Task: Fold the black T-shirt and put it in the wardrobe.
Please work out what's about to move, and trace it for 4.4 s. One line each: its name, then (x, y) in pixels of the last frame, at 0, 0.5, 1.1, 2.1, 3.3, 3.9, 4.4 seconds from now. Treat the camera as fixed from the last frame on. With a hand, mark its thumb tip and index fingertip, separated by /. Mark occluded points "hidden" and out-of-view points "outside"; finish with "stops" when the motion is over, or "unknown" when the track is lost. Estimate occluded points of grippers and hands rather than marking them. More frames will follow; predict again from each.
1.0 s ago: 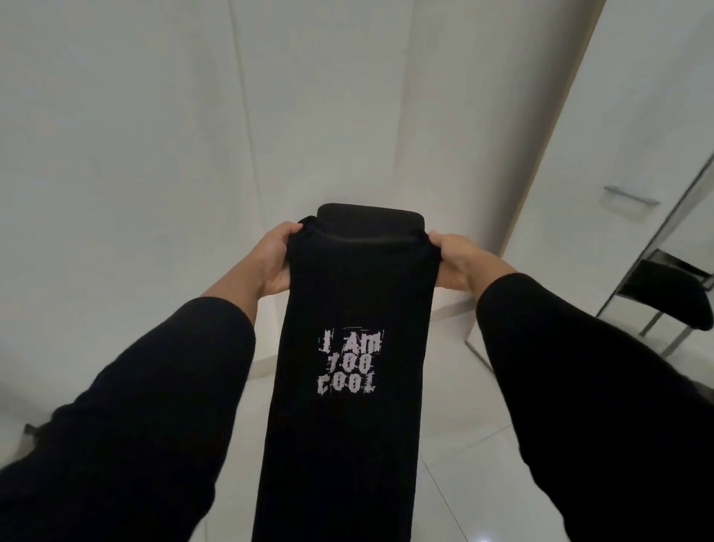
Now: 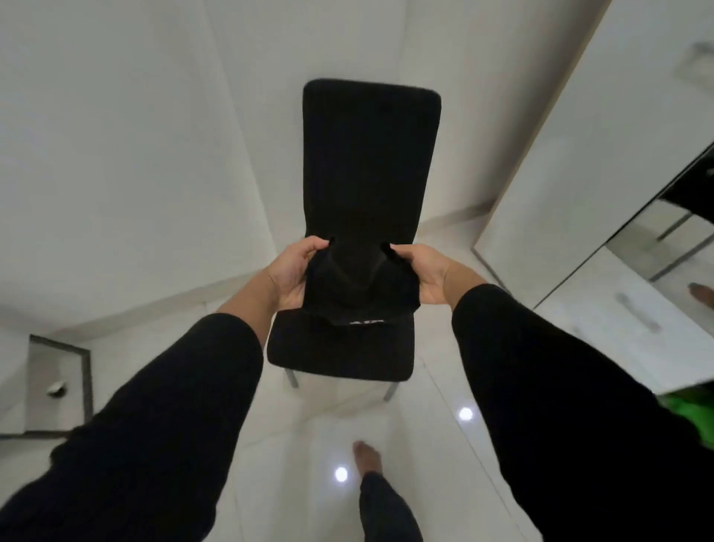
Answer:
black printed T-shirt: (359, 293) (349, 382) (350, 329) (346, 337) outside outside outside
left hand: (332, 247)/(351, 261) (321, 346)/(332, 353) (318, 299)/(300, 290) (328, 364)/(335, 368) outside outside outside
right hand: (387, 250)/(373, 266) (384, 350)/(377, 362) (371, 290)/(393, 284) (361, 300)/(363, 304) outside outside outside

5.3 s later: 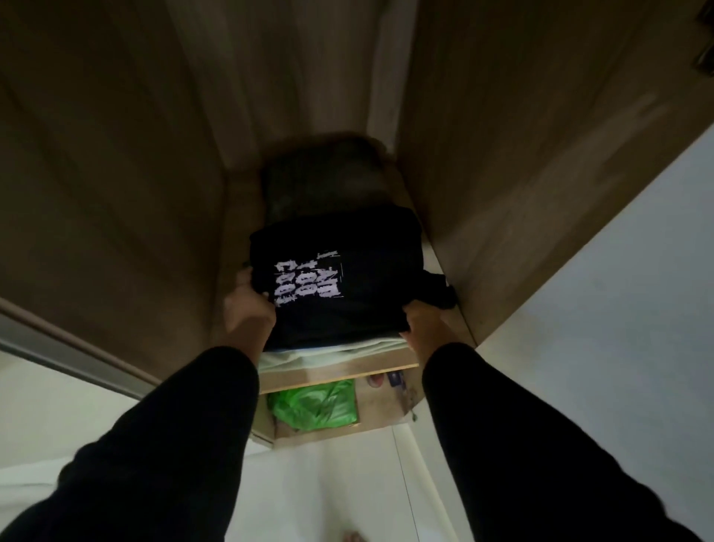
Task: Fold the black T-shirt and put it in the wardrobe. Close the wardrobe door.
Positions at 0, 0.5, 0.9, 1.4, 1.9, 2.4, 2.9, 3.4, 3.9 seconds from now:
black printed T-shirt: (339, 279) (333, 291) outside outside outside outside outside outside hidden
white wardrobe door: (630, 324) (630, 324) (630, 324) (630, 324) (630, 324) outside outside (444, 34) outside
right hand: (404, 303)/(406, 299) (412, 308)/(415, 309) (458, 315)/(522, 297) unknown

